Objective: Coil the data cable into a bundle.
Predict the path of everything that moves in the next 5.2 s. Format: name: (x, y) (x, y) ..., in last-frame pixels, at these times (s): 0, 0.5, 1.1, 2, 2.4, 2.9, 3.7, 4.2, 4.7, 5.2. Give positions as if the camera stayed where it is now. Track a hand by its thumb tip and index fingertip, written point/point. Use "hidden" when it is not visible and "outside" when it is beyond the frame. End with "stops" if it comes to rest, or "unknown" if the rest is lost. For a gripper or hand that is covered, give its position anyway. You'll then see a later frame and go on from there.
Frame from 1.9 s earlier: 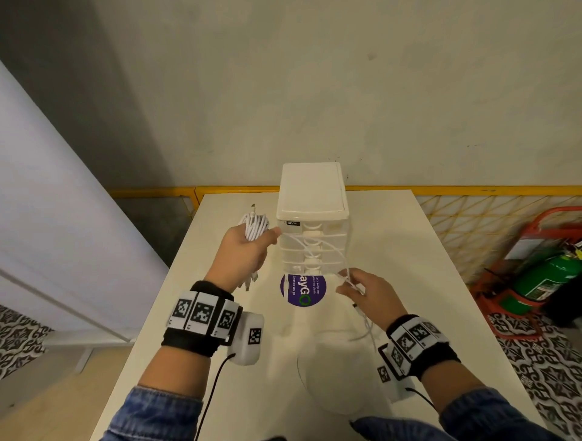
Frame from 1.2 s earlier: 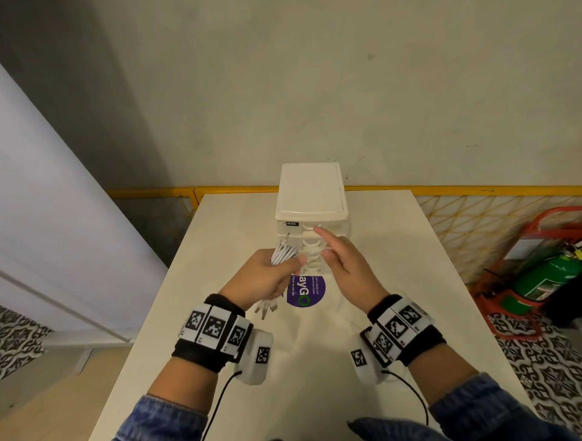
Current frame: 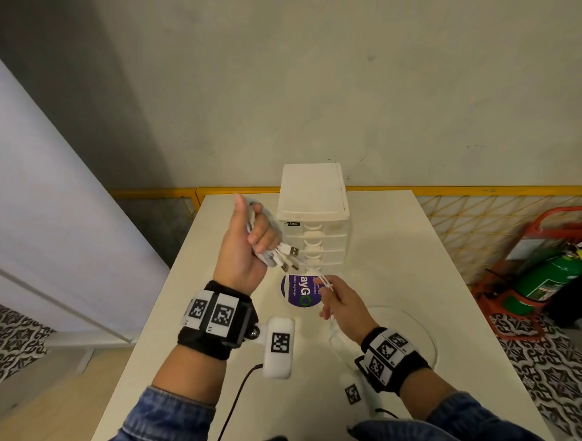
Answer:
white data cable bundle: (266, 238) (240, 224) (302, 274) (281, 233) (268, 233) (228, 213) (305, 262) (306, 262) (303, 254) (272, 238)
left hand: (237, 194)/(262, 212) (260, 214)/(264, 225) (324, 285)/(309, 290) (266, 198)/(281, 212) (247, 190)/(262, 205) (237, 189)/(236, 190) (330, 269)/(322, 281) (322, 269)/(309, 280) (304, 238)/(300, 256) (260, 194)/(266, 211)
right hand: (323, 288)/(314, 285) (287, 303)/(277, 296) (322, 264)/(315, 256) (324, 276)/(311, 271) (319, 287)/(311, 261) (296, 305)/(289, 299) (320, 251)/(312, 238) (347, 246)/(334, 224) (340, 263)/(332, 238) (312, 289)/(305, 262)

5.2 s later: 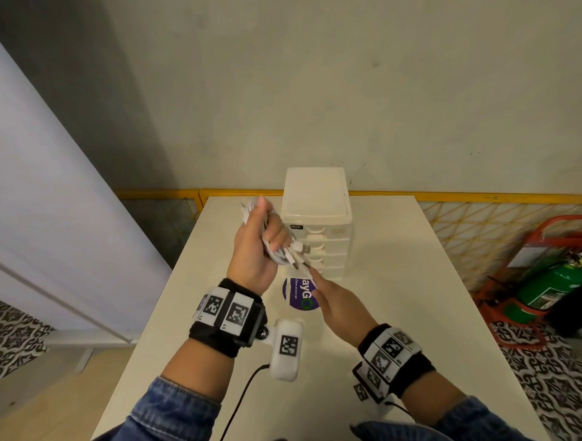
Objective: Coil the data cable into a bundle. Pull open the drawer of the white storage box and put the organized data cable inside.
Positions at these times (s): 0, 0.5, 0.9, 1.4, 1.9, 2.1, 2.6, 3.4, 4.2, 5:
white data cable bundle: (276, 240) (254, 227) (310, 279) (318, 290) (332, 294) (333, 289) (329, 290) (367, 264) (378, 236) (368, 242)
translucent plastic drawer: (320, 246) (320, 246) (320, 246) (320, 246) (320, 246) (320, 246) (320, 246) (320, 246) (330, 234) (326, 260)
left hand: (265, 196)/(271, 213) (287, 220)/(277, 217) (322, 246)/(330, 269) (311, 237)/(340, 296) (347, 279)/(337, 287) (341, 272)/(331, 266) (325, 256)/(323, 262) (338, 245)/(337, 256) (320, 249)/(318, 250) (317, 285)/(321, 288)
right hand: (314, 292)/(308, 265) (303, 270)/(295, 268) (311, 248)/(311, 243) (318, 259)/(307, 264) (331, 248)/(335, 271) (337, 242)/(338, 263) (338, 239)/(330, 253) (354, 225)/(354, 238) (352, 219)/(348, 207) (346, 220)/(348, 209)

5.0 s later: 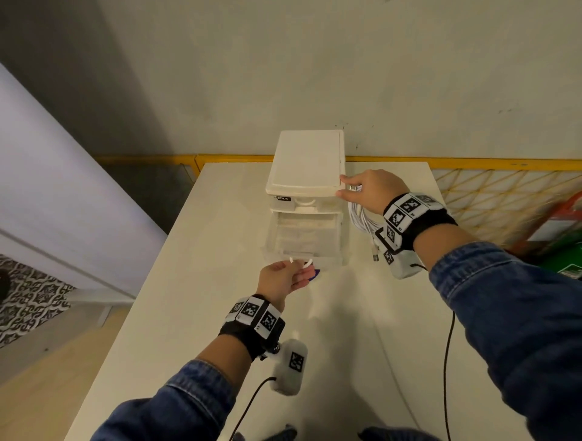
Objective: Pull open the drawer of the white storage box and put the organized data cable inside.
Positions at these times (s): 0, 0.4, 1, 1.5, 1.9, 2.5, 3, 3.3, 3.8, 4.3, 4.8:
white data cable bundle: (362, 216) (361, 218) (367, 204) (300, 233) (308, 230) (309, 233) (307, 239) (308, 239) (306, 237) (305, 237) (304, 224)
left hand: (303, 261)/(308, 264) (301, 272)/(304, 277) (261, 225)/(251, 238) (271, 244)/(276, 258) (312, 243)/(297, 216) (317, 249)/(300, 222) (300, 242)/(296, 224) (292, 233)/(293, 225) (291, 235)/(293, 224) (286, 182)/(275, 176) (286, 185)/(279, 177)
right hand: (338, 191)/(342, 178) (338, 191)/(342, 178) (346, 165)/(356, 175) (314, 196)/(314, 212) (330, 206)/(318, 218) (324, 216)/(324, 216) (311, 242)/(329, 221) (311, 249)/(329, 219) (305, 262)/(323, 223) (308, 274)/(322, 230) (306, 251)/(327, 225)

